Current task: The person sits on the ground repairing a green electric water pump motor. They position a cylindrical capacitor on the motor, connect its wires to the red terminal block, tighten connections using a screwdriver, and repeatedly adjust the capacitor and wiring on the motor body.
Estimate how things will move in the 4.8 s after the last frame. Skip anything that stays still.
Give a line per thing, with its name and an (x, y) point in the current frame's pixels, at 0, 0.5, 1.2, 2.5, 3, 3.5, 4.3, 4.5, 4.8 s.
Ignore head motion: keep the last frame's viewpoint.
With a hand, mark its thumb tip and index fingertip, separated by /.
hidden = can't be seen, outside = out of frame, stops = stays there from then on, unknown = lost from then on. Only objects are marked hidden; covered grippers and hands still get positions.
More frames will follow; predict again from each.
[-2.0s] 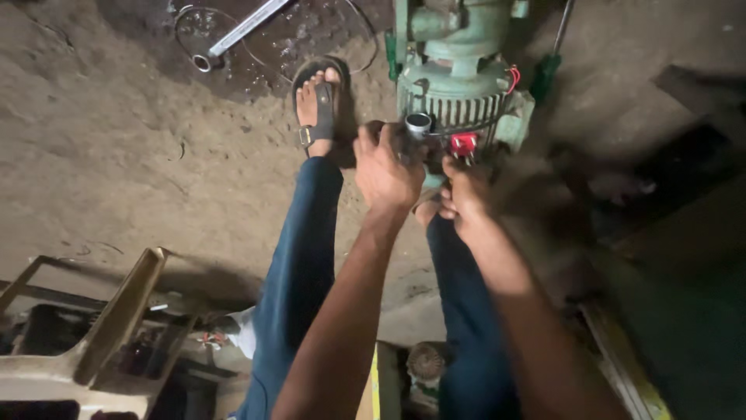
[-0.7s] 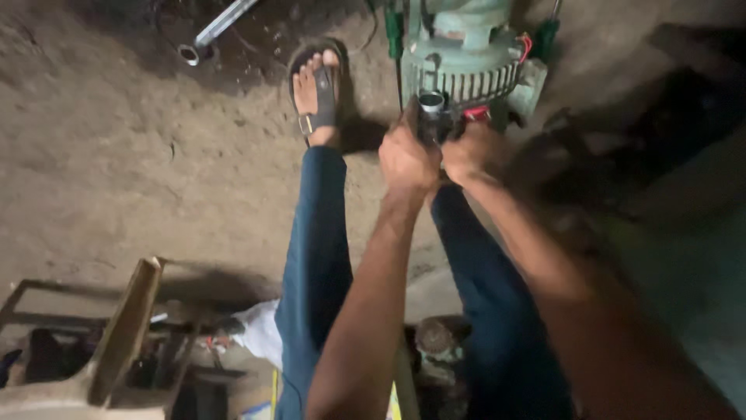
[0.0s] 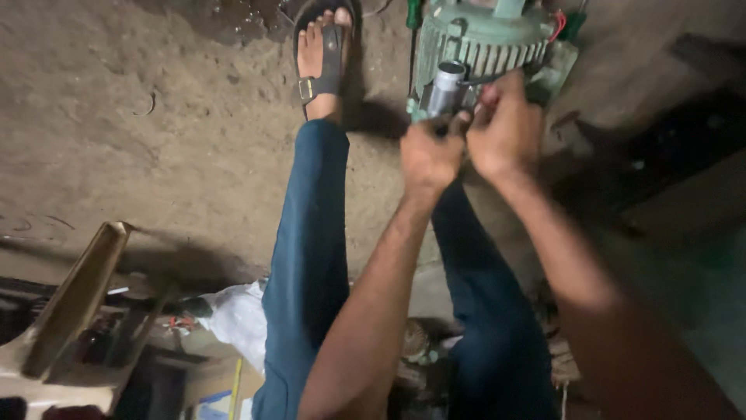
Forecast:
silver cylindrical capacitor with bracket and black lead: (444, 91) (446, 88) (449, 86) (450, 86) (455, 81) (460, 71) (472, 35) (474, 29) (479, 32)
yellow-handled screwdriver: hidden (500, 123) (495, 127) (504, 104) (505, 114) (500, 110) (506, 84) (503, 90) (508, 84)
left hand: (461, 114)/(448, 123) (474, 104)/(484, 103) (479, 100)/(482, 116) (489, 95)/(499, 100) (450, 107)/(430, 97) (464, 84)/(450, 46) (485, 64)/outside (486, 53)/outside (488, 54)/outside
right hand: (482, 103)/(496, 92) (483, 114)/(514, 93) (504, 131)/(487, 141) (498, 141)/(500, 113) (506, 128)/(509, 117) (490, 121)/(496, 102) (517, 88)/(507, 68) (517, 94)/(502, 81) (508, 88)/(508, 64)

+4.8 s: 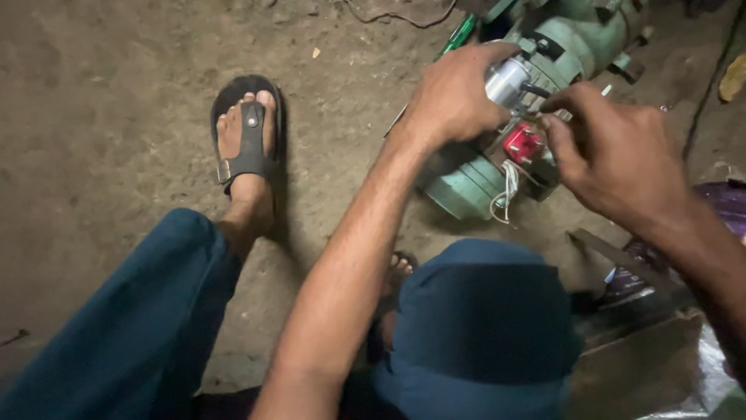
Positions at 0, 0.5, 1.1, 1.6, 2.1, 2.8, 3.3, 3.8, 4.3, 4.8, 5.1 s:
yellow-handled screwdriver: (550, 121) (549, 124) (581, 130) (549, 124) (616, 117) (518, 135) (519, 129) (521, 130) (514, 133) (513, 132) (505, 132)
left hand: (505, 110)/(516, 47) (517, 119)/(505, 51) (507, 115)/(509, 41) (506, 116)/(508, 47) (501, 117)/(507, 44) (498, 127)/(508, 55) (497, 122)/(514, 51) (493, 124)/(512, 52) (492, 118)/(509, 55) (510, 120)/(511, 56) (506, 123)/(512, 60)
right hand: (547, 127)/(558, 101) (559, 131)/(571, 106) (546, 124)/(555, 111) (556, 130)/(558, 107) (604, 140)/(605, 114) (515, 127)/(528, 115) (526, 138)/(529, 114) (524, 128)/(534, 119) (516, 125)/(533, 121) (520, 129)/(529, 120) (514, 131)/(531, 123)

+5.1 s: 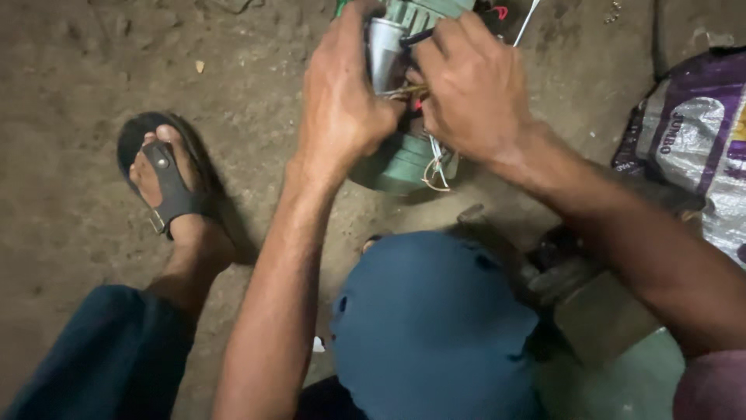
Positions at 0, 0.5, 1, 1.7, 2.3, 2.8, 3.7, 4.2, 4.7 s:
left hand: (406, 82)/(379, 8) (401, 83)/(373, 11) (397, 80)/(374, 11) (402, 83)/outside (397, 83)/(362, 16) (405, 78)/(365, 10) (414, 74)/(365, 11) (407, 78)/(357, 4) (407, 77)/(358, 3)
right hand: (421, 86)/(434, 72) (429, 89)/(431, 68) (426, 89)/(426, 61) (426, 92)/(425, 64) (418, 86)/(422, 65) (418, 89)/(429, 65) (411, 85)/(425, 67) (415, 84)/(418, 59) (416, 75)/(425, 62)

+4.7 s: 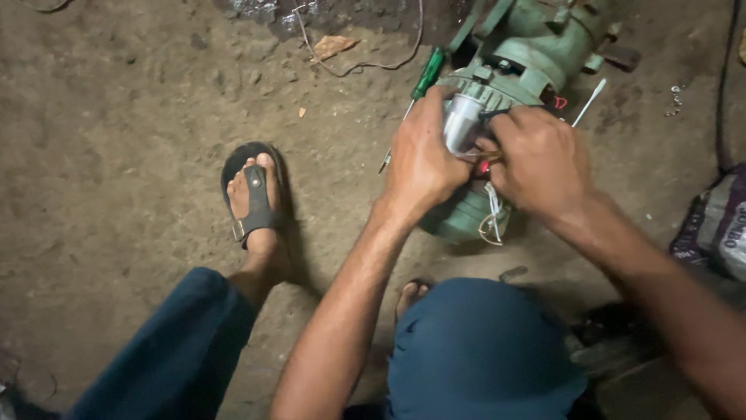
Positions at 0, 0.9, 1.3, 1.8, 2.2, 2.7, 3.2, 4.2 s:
silver cylindrical capacitor with bracket and black lead: (463, 124) (464, 118) (460, 120) (454, 127) stops
yellow-handled screwdriver: (490, 155) (494, 154) (491, 157) (472, 161) (457, 162) (466, 159) (472, 157) (476, 159)
right hand: (490, 148)/(501, 138) (483, 144)/(499, 135) (485, 148)/(492, 130) (475, 150)/(491, 141) (478, 167)/(482, 141) (474, 150)/(489, 143) (478, 164)/(480, 136) (481, 157)/(490, 141)

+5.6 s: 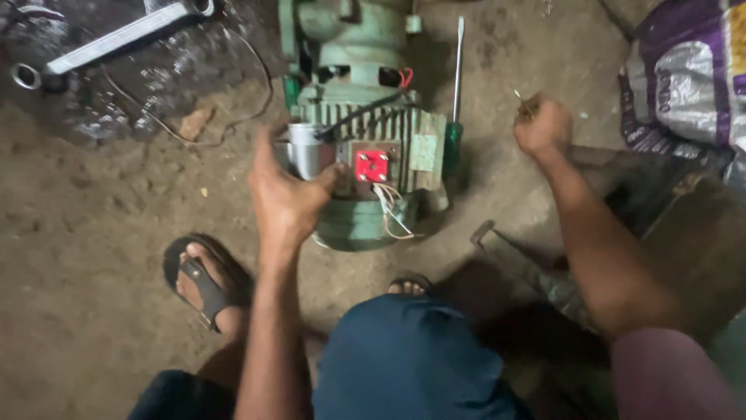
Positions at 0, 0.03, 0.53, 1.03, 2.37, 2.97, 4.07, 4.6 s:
yellow-handled screwdriver: (528, 110) (526, 109) (539, 48) outside hidden (399, 109) (507, 122) (509, 116)
left hand: (340, 165)/(293, 123) (340, 166)/(293, 124) (342, 169)/(298, 126) (344, 161)/(300, 115) (334, 155)/(288, 113) (331, 155)/(281, 116) (349, 177)/(297, 126) (324, 152)/(280, 114)

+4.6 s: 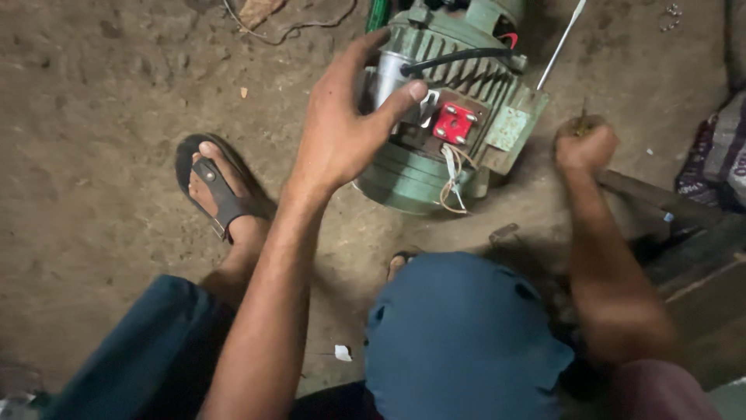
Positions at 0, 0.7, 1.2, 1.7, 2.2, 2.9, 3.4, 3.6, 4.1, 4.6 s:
silver cylindrical capacitor with bracket and black lead: (395, 82) (408, 89) (383, 74) (262, 90) (251, 124) stops
yellow-handled screwdriver: (582, 126) (577, 127) (681, 104) (651, 80) (584, 27) (603, 101) (597, 127) (591, 128) (602, 120) (596, 141)
small metal screw: hidden hidden (626, 78) (578, 64) (480, 35) (505, 75) (484, 91) (483, 90) (483, 99) (484, 102)
left hand: (416, 92)/(380, 32) (421, 109)/(403, 44) (412, 84)/(382, 26) (288, 96)/(262, 68) (369, 57)/(350, 34) (476, 89)/(467, 71) (451, 96)/(463, 93) (451, 95)/(459, 94) (452, 104)/(465, 99) (465, 102)/(479, 90)
right hand: (571, 110)/(580, 114) (569, 116)/(573, 116) (630, 84)/(646, 79) unknown

